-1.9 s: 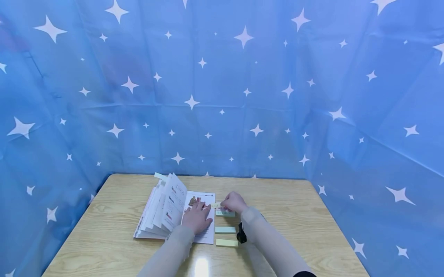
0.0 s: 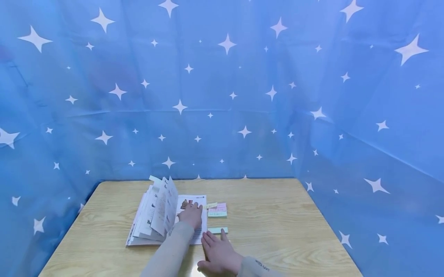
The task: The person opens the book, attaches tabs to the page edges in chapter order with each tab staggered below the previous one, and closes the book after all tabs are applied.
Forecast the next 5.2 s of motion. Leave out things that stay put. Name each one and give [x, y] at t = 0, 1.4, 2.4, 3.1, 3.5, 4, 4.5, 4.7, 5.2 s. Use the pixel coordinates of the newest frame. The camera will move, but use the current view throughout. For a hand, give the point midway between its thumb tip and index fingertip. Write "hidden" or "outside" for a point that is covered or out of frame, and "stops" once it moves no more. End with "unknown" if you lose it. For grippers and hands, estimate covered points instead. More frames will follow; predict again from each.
left hand: [206, 211] [206, 223] [199, 238] [199, 237] unknown
right hand: [204, 252] [204, 252] [209, 256] [208, 256] [215, 248] [216, 251] stops

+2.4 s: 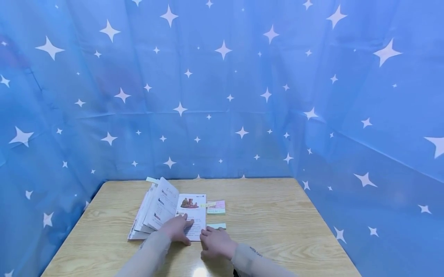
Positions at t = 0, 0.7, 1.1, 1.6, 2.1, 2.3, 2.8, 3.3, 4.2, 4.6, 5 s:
right hand: [207, 249] [206, 249] [212, 241] [214, 244] [213, 246] [214, 244] [213, 246] [211, 245] stops

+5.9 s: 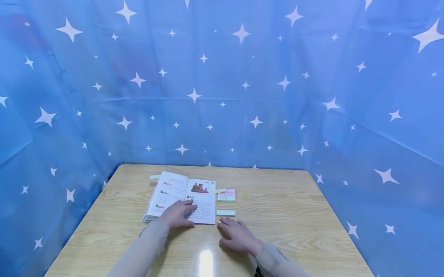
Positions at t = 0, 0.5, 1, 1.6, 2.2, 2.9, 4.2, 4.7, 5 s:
yellow sticky tab: [219, 191] [219, 191] [219, 191] [219, 191] [218, 185] [210, 176] [213, 177] [219, 186] [216, 182]
left hand: [201, 217] [201, 218] [200, 217] [200, 218] [199, 210] [200, 209] [208, 207] [215, 202] unknown
right hand: [224, 233] [224, 232] [223, 230] [224, 231] [216, 231] [213, 230] [219, 206] [223, 202] [221, 201]

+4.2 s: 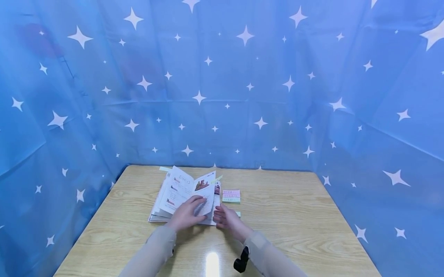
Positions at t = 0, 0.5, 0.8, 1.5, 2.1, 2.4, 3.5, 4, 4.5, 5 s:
yellow sticky tab: [218, 178] [223, 187] [220, 183] [213, 173] hidden hidden [161, 181] [161, 189] stops
left hand: [212, 208] [220, 203] unknown
right hand: [224, 207] [227, 203] [226, 202] [220, 202] [223, 207] [225, 205] [205, 230] [205, 233] [201, 231] [200, 226]

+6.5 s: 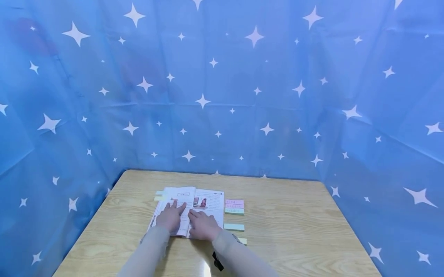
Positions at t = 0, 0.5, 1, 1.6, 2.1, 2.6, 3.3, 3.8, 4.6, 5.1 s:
right hand: [194, 222] [194, 219] [194, 212] [195, 203] [195, 197] [197, 202] [192, 220] [192, 236] [188, 244] [189, 244]

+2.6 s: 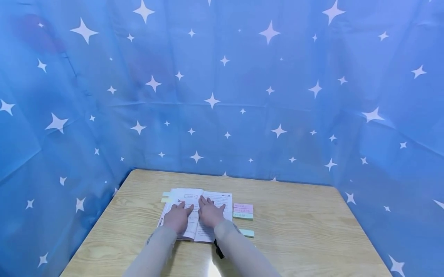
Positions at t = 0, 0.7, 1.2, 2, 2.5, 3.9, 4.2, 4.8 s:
left hand: [195, 211] [194, 211] [196, 212] [194, 213] [195, 213] [202, 213] stops
right hand: [204, 206] [200, 224] [199, 242] [196, 250] [196, 250] [251, 211] [254, 211] [261, 207]

